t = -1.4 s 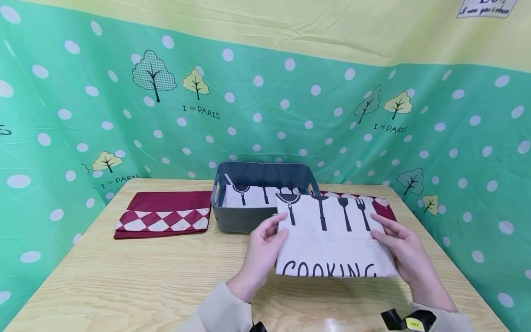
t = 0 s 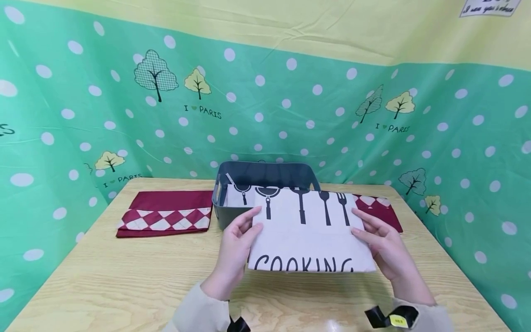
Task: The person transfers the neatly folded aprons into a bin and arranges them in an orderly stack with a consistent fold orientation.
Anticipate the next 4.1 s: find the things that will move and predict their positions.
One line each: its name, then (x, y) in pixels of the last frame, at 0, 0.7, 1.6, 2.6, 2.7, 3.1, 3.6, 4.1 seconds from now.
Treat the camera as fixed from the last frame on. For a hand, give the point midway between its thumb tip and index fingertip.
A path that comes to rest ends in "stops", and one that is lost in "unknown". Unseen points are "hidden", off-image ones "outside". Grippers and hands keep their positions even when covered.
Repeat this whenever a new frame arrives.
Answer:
white folded apron with utensil print: (309, 230) (302, 228) (297, 219) (293, 206) (291, 203) (287, 195) (281, 187) (278, 180)
left hand: (258, 216) (249, 215) (244, 205) (242, 193) (241, 189) (237, 181) (233, 175) (231, 166)
right hand: (350, 219) (345, 218) (340, 206) (333, 195) (333, 193) (327, 185) (323, 178) (319, 168)

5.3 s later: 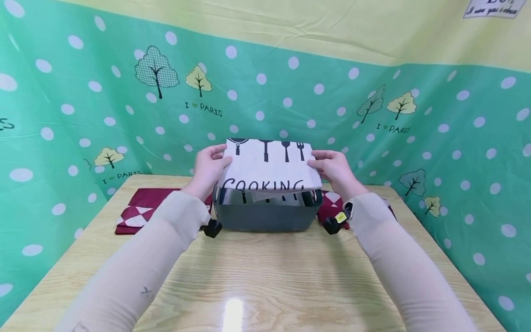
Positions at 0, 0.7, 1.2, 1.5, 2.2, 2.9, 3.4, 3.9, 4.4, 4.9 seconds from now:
white folded apron with utensil print: (270, 165) (268, 173) (268, 179) (268, 180) (265, 198) stops
left hand: (224, 150) (225, 160) (225, 165) (225, 166) (224, 167) (222, 164) (222, 167) (214, 176) (212, 185) (210, 195)
right hand: (308, 156) (304, 164) (303, 170) (302, 170) (304, 174) (300, 168) (294, 166) (286, 171) (279, 175) (273, 183)

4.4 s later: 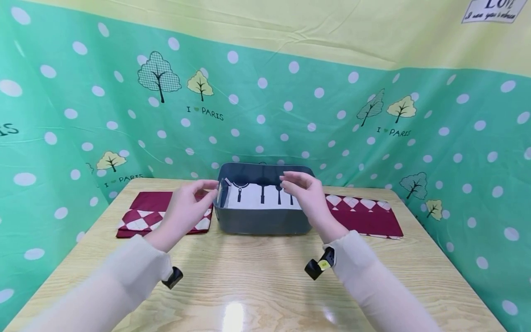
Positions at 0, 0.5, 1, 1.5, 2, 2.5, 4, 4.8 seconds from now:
left hand: (213, 188) (211, 198) (209, 205) (208, 211) (204, 215) (202, 219) (175, 217) (154, 214)
right hand: (280, 178) (274, 186) (266, 197) (262, 207) (257, 214) (256, 220) (235, 234) (222, 237)

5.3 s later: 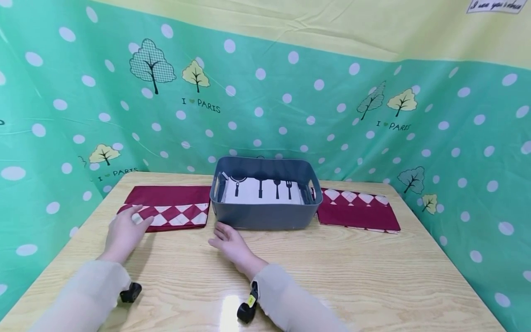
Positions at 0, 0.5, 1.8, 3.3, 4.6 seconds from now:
maroon folded apron with diamond band: (163, 207) (163, 207) (163, 208) (160, 220) (160, 232)
left hand: (140, 212) (131, 212) (128, 228) (119, 240) (121, 252)
right hand: (209, 233) (204, 229) (199, 226) (198, 234) (201, 244)

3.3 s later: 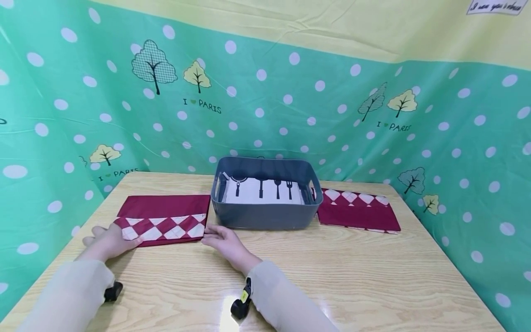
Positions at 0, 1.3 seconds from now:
maroon folded apron with diamond band: (162, 219) (161, 232)
left hand: (121, 239) (122, 252)
right hand: (199, 233) (202, 244)

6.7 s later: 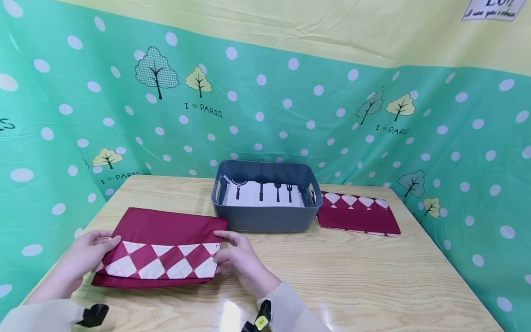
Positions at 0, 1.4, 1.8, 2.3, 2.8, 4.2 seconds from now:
maroon folded apron with diamond band: (163, 247) (190, 225) (205, 218) (219, 212) (231, 207) (263, 197)
left hand: (108, 235) (129, 214) (145, 209) (160, 201) (174, 194) (209, 184)
right hand: (207, 248) (241, 215) (256, 206) (271, 200) (283, 196) (315, 187)

